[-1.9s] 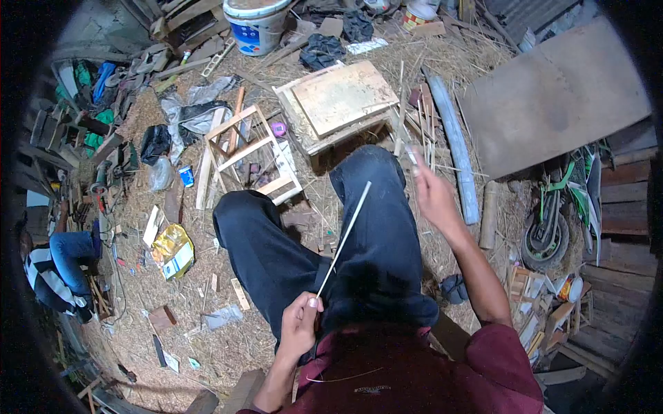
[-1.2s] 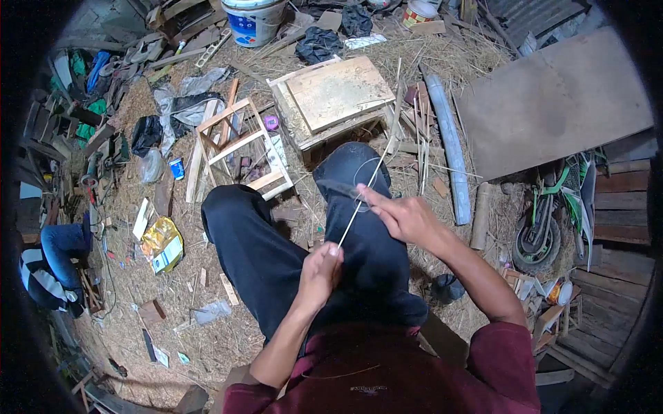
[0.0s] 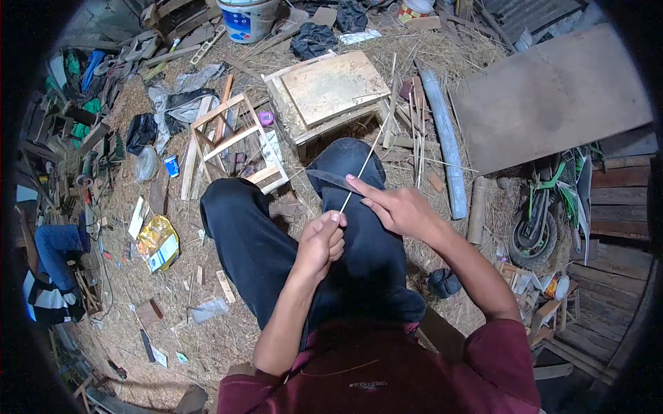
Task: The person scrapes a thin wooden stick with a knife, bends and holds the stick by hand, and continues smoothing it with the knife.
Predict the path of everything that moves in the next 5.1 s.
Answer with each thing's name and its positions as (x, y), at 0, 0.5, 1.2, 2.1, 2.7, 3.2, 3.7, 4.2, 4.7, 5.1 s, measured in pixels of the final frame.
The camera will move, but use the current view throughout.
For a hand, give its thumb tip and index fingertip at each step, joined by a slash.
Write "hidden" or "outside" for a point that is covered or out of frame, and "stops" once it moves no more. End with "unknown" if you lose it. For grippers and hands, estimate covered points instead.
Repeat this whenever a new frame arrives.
thin wooden stick: (360, 174) (336, 222) (363, 189) (353, 202) (333, 238) (362, 181) (322, 231) (354, 191) (324, 240) (355, 187)
knife with black handle: (350, 186) (354, 180) (364, 182) (390, 171) (375, 173) (354, 191) (365, 172) (360, 174) (369, 165) (358, 193)
left hand: (335, 210)/(344, 223) (302, 273)/(309, 287) (339, 231)/(345, 245) (319, 258)/(326, 268) (297, 292)/(303, 302) (333, 231)/(337, 236) (292, 287)/(301, 294) (327, 239)/(333, 251) (295, 295)/(303, 306) (328, 236)/(337, 250)
right hand: (367, 205)/(350, 177) (371, 197)/(360, 167) (378, 204)/(369, 175) (393, 195)/(388, 163) (386, 196)/(379, 166) (372, 212)/(357, 182) (379, 196)/(369, 167) (375, 195)/(364, 167) (383, 188)/(374, 159) (376, 208)/(362, 180)

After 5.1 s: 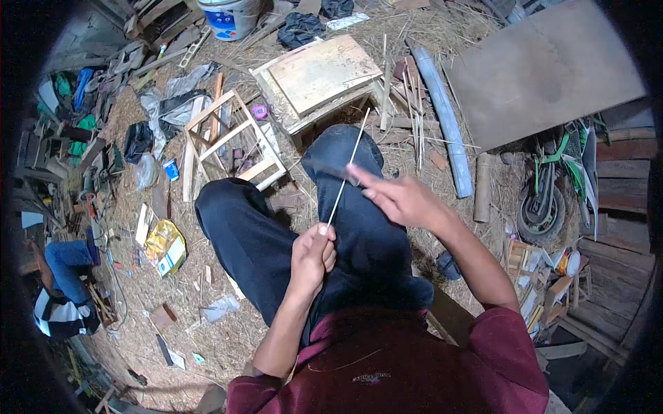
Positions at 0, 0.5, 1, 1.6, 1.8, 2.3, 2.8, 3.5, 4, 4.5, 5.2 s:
thin wooden stick: (347, 172) (332, 221) (352, 157) (321, 226) (333, 179) (352, 157) (343, 208) (350, 188) (292, 169) (254, 46) (252, 99)
knife with black handle: (350, 177) (355, 155) (345, 178) (363, 149) (381, 138) (345, 186) (353, 165) (355, 163) (404, 91) outside (269, 36)
left hand: (323, 225)/(334, 238) (302, 276)/(311, 288) (330, 209)/(337, 219) (297, 284)/(303, 297) (310, 245)/(318, 258) (331, 211)/(341, 228) (320, 263)/(326, 283) (324, 242)/(328, 259) (271, 239)/(279, 257) (256, 109)/(266, 120) (245, 92)/(250, 94)
right hand: (370, 192)/(353, 164) (374, 176)/(358, 147) (369, 194)/(347, 169) (379, 172)/(369, 142) (391, 165)/(382, 134) (370, 205)/(348, 178) (374, 183)/(357, 154) (375, 184)/(358, 155) (371, 114)/(383, 76) outside (245, 56)/(255, 51)

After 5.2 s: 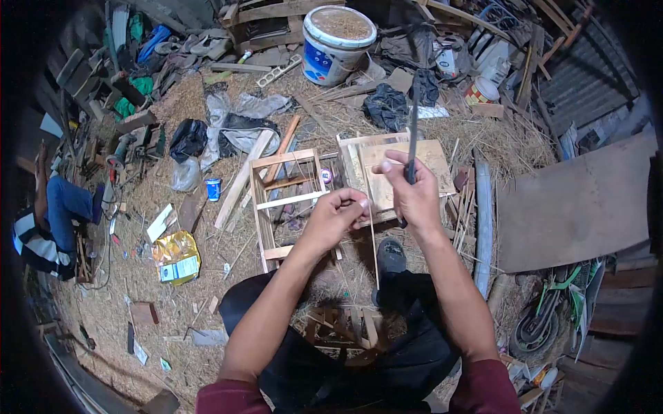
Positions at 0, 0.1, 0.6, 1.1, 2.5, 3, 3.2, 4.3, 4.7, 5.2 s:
thin wooden stick: (370, 212) (354, 205) (313, 167) (316, 175) (303, 177) (302, 175) (301, 175) (393, 200) (405, 194) (376, 211)
knife with black handle: (412, 155) (417, 159) (373, 197) (397, 192) (409, 199) (406, 201) (411, 199) (447, 172) (443, 184) (387, 227)
left hand: (366, 201)/(368, 204) (349, 193)/(352, 196) (307, 159)/(313, 163) (295, 163)/(299, 167) (283, 165)/(286, 174) (284, 165)/(286, 175) (282, 165)/(285, 174) (365, 209)/(365, 202) (385, 210)/(386, 209) (371, 218)/(369, 220)
right hand: (385, 167)/(388, 158) (390, 170)/(395, 160) (355, 219)/(355, 214) (378, 204)/(379, 216) (387, 212)/(385, 216) (384, 213)/(384, 220) (388, 210)/(387, 219) (430, 181)/(429, 184) (437, 184)/(436, 181) (392, 238)/(396, 236)

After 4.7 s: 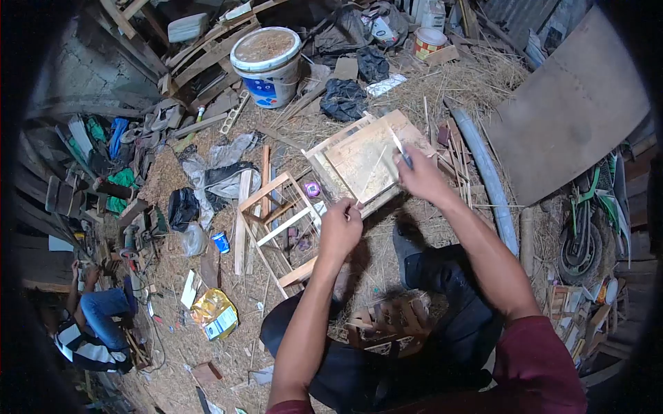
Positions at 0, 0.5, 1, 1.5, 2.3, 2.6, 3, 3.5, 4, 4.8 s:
thin wooden stick: (368, 181) (356, 206) (365, 196) (358, 195) (468, 245) (460, 276) (456, 290) (434, 318) (454, 292) (454, 303)
knife with black handle: (404, 154) (373, 216) (383, 191) (367, 197) (463, 251) (445, 286) (453, 280) (467, 278) (452, 293) (469, 277)
left hand: (353, 205)/(356, 203) (353, 215)/(353, 217) (355, 210)/(354, 213) (346, 206)/(347, 212) (458, 272)/(459, 277) (449, 294)/(445, 309) (448, 307)/(446, 315) (426, 340)/(428, 348) (445, 314)/(447, 320) (442, 328)/(440, 332)
right hand: (397, 158)/(397, 154) (380, 225)/(386, 221) (392, 209)/(388, 202) (380, 210)/(381, 202) (485, 250)/(478, 251) (465, 284)/(465, 288) (469, 279)/(470, 283) (481, 278)/(476, 282) (471, 289)/(471, 292) (487, 278)/(482, 285)

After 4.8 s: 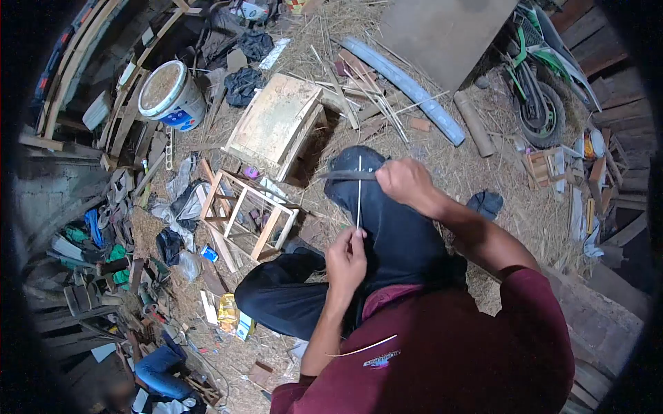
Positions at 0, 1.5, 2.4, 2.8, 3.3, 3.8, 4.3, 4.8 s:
thin wooden stick: (358, 205) (346, 177) (352, 177) (349, 183) (356, 196) (337, 171) (341, 191) (339, 220)
knife with black handle: (367, 176) (356, 176) (361, 192) (360, 194) (376, 151) (332, 177) (335, 180) (339, 184)
left hand: (356, 232)/(361, 236) (346, 200)/(356, 208) (353, 202)/(361, 202) (349, 211)/(358, 210) (352, 222)/(363, 224) (335, 186)/(346, 190) (340, 218)/(350, 219) (340, 248)/(350, 253)
right hand: (381, 169)/(390, 178) (369, 168)/(380, 174) (375, 181)/(387, 185) (373, 183)/(385, 186) (383, 143)/(387, 161) (359, 189)/(330, 171) (365, 189)/(335, 173) (369, 189)/(340, 171)

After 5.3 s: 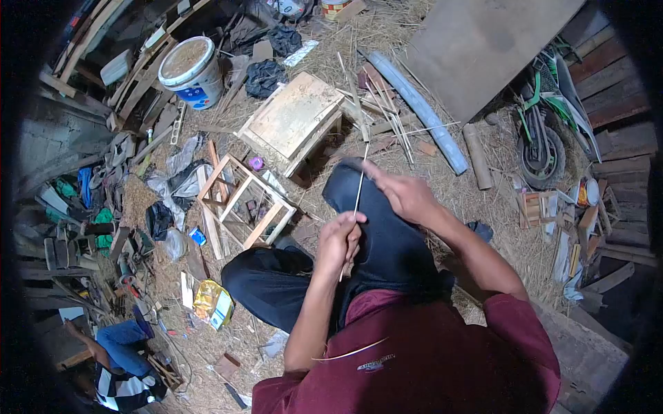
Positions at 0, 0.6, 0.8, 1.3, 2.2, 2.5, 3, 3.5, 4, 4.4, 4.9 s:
thin wooden stick: (357, 198) (355, 210) (351, 220) (354, 190) (333, 260) (354, 202) (362, 200) (368, 181) (357, 223) (326, 251) (362, 181)
knife with black handle: (366, 170) (364, 175) (361, 180) (357, 199) (381, 173) (376, 187) (367, 174) (363, 196) (365, 182) (377, 162) (361, 196)
left hand: (352, 216)/(364, 220) (348, 227)/(354, 235) (344, 239)/(350, 248) (352, 213)/(357, 217) (331, 286)/(338, 289) (350, 222)/(360, 229) (356, 221)/(362, 230) (361, 206)/(363, 210) (350, 246)/(355, 249) (323, 276)/(331, 281) (356, 202)/(364, 211)
right hand: (382, 187)/(368, 161) (381, 193)/(364, 168) (379, 196)/(363, 173) (375, 213)/(356, 190) (393, 189)/(386, 162) (389, 203)/(378, 173) (386, 190)/(368, 167) (384, 209)/(362, 188) (382, 198)/(366, 173) (390, 181)/(381, 155) (377, 208)/(359, 186)

